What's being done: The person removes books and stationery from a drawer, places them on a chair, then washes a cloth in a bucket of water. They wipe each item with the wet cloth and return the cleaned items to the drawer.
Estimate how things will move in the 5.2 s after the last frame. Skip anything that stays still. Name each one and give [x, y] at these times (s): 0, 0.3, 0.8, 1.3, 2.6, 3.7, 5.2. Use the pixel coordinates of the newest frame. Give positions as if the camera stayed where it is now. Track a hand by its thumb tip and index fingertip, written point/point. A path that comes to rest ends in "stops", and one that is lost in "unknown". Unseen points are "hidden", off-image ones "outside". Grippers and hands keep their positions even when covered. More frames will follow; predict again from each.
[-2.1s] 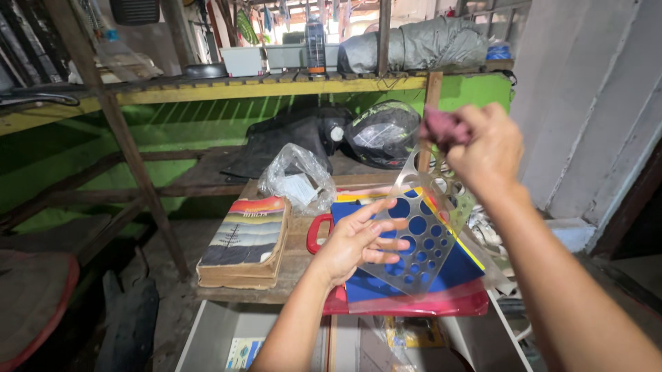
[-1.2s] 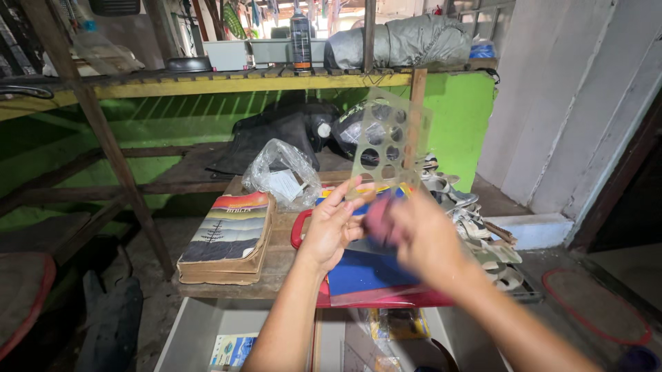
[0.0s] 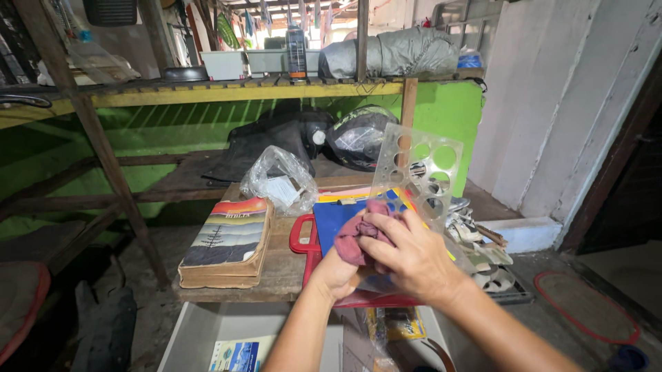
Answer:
clear circle stencil template: [412, 186] [408, 224] [396, 203] [382, 198] [368, 357] [370, 344] [370, 344]
maroon cloth: [360, 234] [426, 142] [430, 154] [380, 294] outside [478, 226] [243, 201]
left hand: [377, 233]/[383, 214] [376, 244]/[383, 214] [362, 229]/[372, 202] [354, 241]/[356, 215] outside [348, 259]/[331, 240] [235, 220]/[231, 200]
right hand: [396, 247]/[382, 239] [435, 166]/[426, 152] [440, 181]/[437, 171] [404, 322]/[382, 306] outside [478, 232]/[484, 225] [261, 225]/[257, 185]

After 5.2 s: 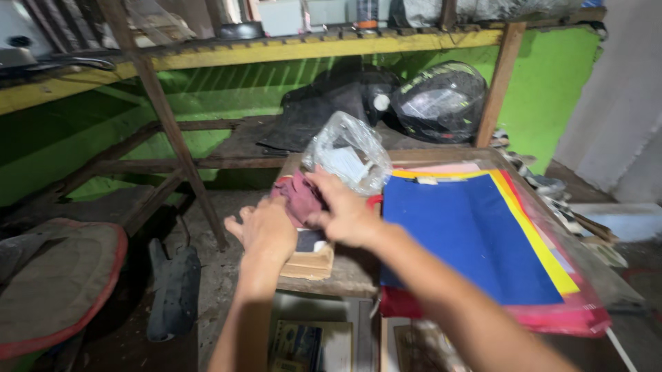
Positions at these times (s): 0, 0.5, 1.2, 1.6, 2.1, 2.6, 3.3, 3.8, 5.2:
maroon cloth: [297, 198] [318, 205] [490, 163] [537, 155] [483, 153] [453, 157] [466, 151] stops
stack of blue, yellow and orange paper sheets: [465, 238] [465, 238] [465, 238] [465, 238] [465, 238] [465, 238] [447, 235] [444, 214] [494, 261]
left hand: [284, 216]/[280, 192] [320, 216]/[297, 189] [479, 207]/[453, 159] [527, 214]/[503, 163] [538, 218]/[482, 173] [480, 217]/[456, 183] [371, 219]/[356, 209] [379, 202]/[377, 197] [423, 218]/[407, 206]
right hand: [313, 223]/[310, 178] [433, 242]/[438, 234] [495, 179]/[485, 143] [544, 170]/[545, 139] [491, 151]/[497, 133] [454, 156]/[452, 137] [474, 205]/[483, 210] [501, 197]/[493, 195] [529, 228]/[520, 215]

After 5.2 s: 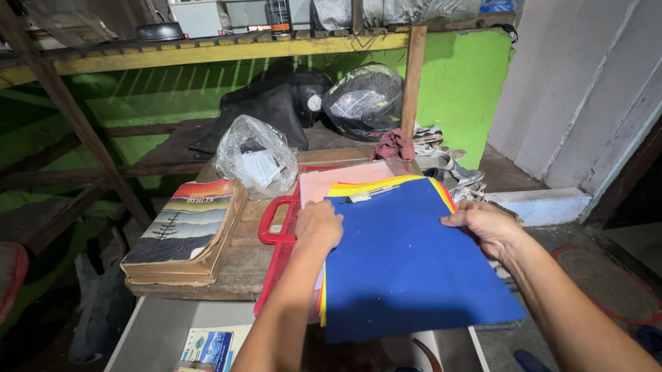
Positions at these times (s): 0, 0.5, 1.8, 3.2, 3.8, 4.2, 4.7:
stack of blue, yellow and orange paper sheets: [409, 258] [405, 269] [395, 251] stops
white pen: [371, 193] [368, 201] outside hidden hidden hidden hidden
left hand: [342, 218]/[329, 206] [349, 214]/[351, 202] outside outside outside outside outside
right hand: [441, 224]/[436, 211] [436, 234]/[432, 214] outside outside outside outside outside

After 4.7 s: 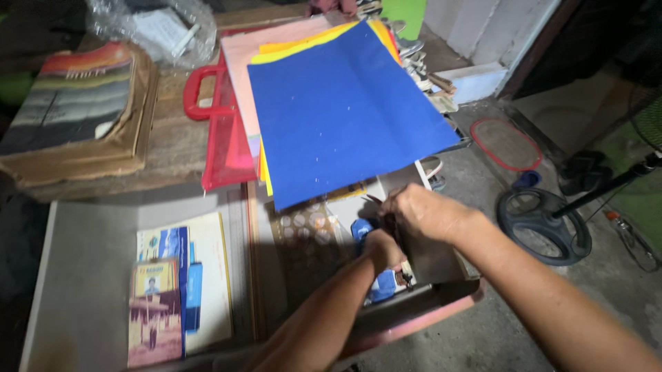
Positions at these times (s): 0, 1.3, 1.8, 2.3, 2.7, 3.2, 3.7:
stack of blue, yellow and orange paper sheets: [341, 114] [343, 109] [352, 101] [354, 102] [385, 76] [580, 70] [445, 209]
left hand: [401, 260]/[389, 257] [273, 94]/[269, 76] [265, 91]/[260, 73] [281, 73]/[280, 72] [300, 57]/[278, 29] [467, 107]/[464, 68] [413, 201]/[411, 153]
right hand: [406, 216]/[389, 211] [394, 71]/[401, 89] [388, 79]/[385, 64] [388, 79]/[384, 76] [417, 64]/[412, 48] [615, 80]/[630, 64] [466, 210]/[463, 191]

